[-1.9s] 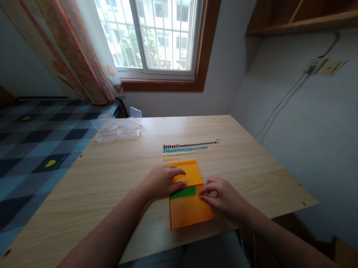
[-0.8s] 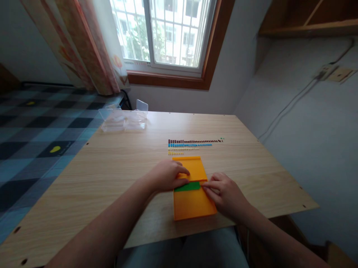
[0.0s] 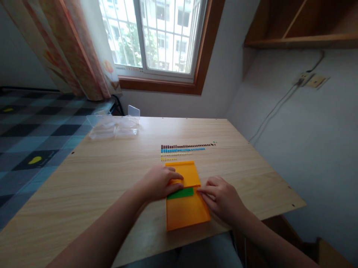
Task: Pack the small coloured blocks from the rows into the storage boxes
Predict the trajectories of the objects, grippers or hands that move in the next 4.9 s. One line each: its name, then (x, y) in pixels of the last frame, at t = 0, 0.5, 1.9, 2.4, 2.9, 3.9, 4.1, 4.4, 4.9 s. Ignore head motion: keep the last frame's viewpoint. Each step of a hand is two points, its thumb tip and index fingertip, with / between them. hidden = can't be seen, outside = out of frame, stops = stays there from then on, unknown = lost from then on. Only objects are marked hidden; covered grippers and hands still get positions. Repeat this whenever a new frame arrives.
small green block: (216, 144) (216, 144) (205, 184) (195, 194) (195, 195) (194, 195) (194, 194) (194, 195) hidden
left hand: (181, 185)/(182, 182) (160, 154)/(162, 156) (180, 179)/(185, 180) (181, 184)/(183, 186) (180, 185)/(182, 187) (180, 185)/(182, 187) (180, 185)/(182, 187) (180, 185)/(182, 187) (173, 168)/(170, 175)
right hand: (203, 192)/(198, 193) (219, 139)/(216, 138) (208, 181)/(205, 183) (199, 196)/(196, 198) (200, 198)/(195, 199) (200, 198)/(195, 199) (200, 198)/(195, 199) (201, 198)/(196, 199) (221, 144)/(219, 145)

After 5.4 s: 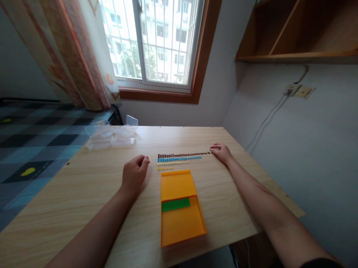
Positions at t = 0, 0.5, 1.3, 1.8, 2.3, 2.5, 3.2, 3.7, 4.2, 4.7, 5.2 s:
small green block: (211, 150) (215, 150) (190, 205) (190, 205) (189, 203) (189, 203) (188, 203) hidden hidden hidden hidden
small green block: (212, 152) (212, 152) (212, 152) (212, 152) (212, 152) (212, 152) (212, 152) (212, 152) (213, 150) (216, 152) (199, 199)
left hand: (147, 158)/(147, 166) (149, 160)/(149, 164) (151, 167)/(146, 159) (171, 188)/(172, 182) (173, 198)/(176, 190) (172, 199)/(177, 193) (171, 199)/(178, 192) (165, 173)/(166, 176) (163, 171)/(163, 174) (164, 171)/(164, 175) (171, 190)/(171, 189)
right hand: (211, 146)/(212, 146) (214, 146)/(214, 148) (195, 204)/(193, 209) (198, 206)/(192, 207) (198, 205)/(193, 206) (198, 204)/(193, 206) (198, 205)/(192, 205) (219, 153)/(218, 153) (214, 151)/(213, 151) (216, 149)/(220, 153) (204, 199)/(204, 202)

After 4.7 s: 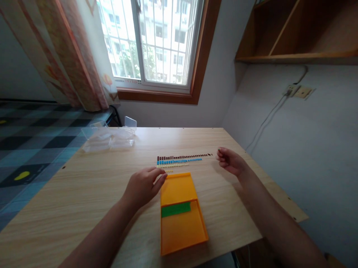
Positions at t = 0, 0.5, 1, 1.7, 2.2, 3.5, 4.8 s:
orange hinged plastic box: (181, 208) (181, 208) (181, 208) (181, 208) (181, 208) (181, 210) (186, 221)
small green block: (218, 155) (201, 207) (190, 209) (189, 211) (189, 211) hidden hidden
left hand: (164, 175)/(163, 178) (171, 194)/(171, 193) (169, 203)/(173, 200) (170, 204)/(174, 200) (170, 204)/(174, 201) (160, 178)/(160, 180) (157, 243)/(173, 242)
right hand: (217, 151)/(221, 156) (206, 204)/(206, 207) (196, 207)/(195, 212) (197, 208)/(192, 210) (198, 207)/(194, 208) (206, 242)/(204, 234) (202, 254)/(190, 204)

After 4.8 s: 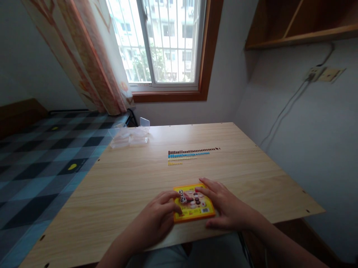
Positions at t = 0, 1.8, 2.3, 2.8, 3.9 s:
orange hinged plastic box: (193, 203) (244, 147) (239, 140) stops
right hand: (207, 230)/(197, 191) (242, 152)/(247, 144) (237, 143)/(243, 137) stops

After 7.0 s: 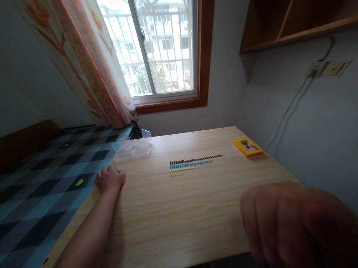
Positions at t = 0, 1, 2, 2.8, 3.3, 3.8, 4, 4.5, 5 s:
clear hinged plastic box: (141, 152) (140, 152) (172, 158) (194, 184) (196, 197) (194, 200) stops
left hand: (120, 171)/(115, 167) (144, 159)/(145, 154) (177, 174)/(186, 168) (202, 203)/(206, 198) (159, 167)/(164, 166) (166, 170)/(167, 164) (167, 170)/(168, 164) (168, 169)/(169, 164) (154, 174)/(155, 175)
right hand: (295, 212)/(282, 256) (202, 168)/(206, 178) (201, 173)/(199, 160) (197, 185)/(190, 178) (193, 186)/(196, 193) (193, 190)/(196, 195) (193, 190)/(198, 196) stops

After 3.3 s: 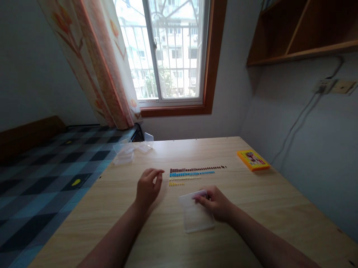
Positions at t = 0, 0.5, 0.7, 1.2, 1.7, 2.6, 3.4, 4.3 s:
small brown block: (171, 170) (171, 170) (171, 170) (171, 171) (169, 177) (163, 194) (188, 219) (186, 220)
left hand: (160, 174)/(165, 174) (167, 177)/(168, 171) (167, 178)/(169, 171) (169, 176)/(170, 171) (154, 181)/(155, 182) (160, 197)/(167, 197) (185, 224)/(193, 222) (186, 212)/(189, 205)
right hand: (194, 199)/(197, 206) (194, 203)/(197, 209) (194, 203)/(199, 210) (195, 204)/(201, 210) (196, 204)/(201, 210) (196, 201)/(199, 207) (196, 202)/(195, 205) (200, 209)/(193, 176)

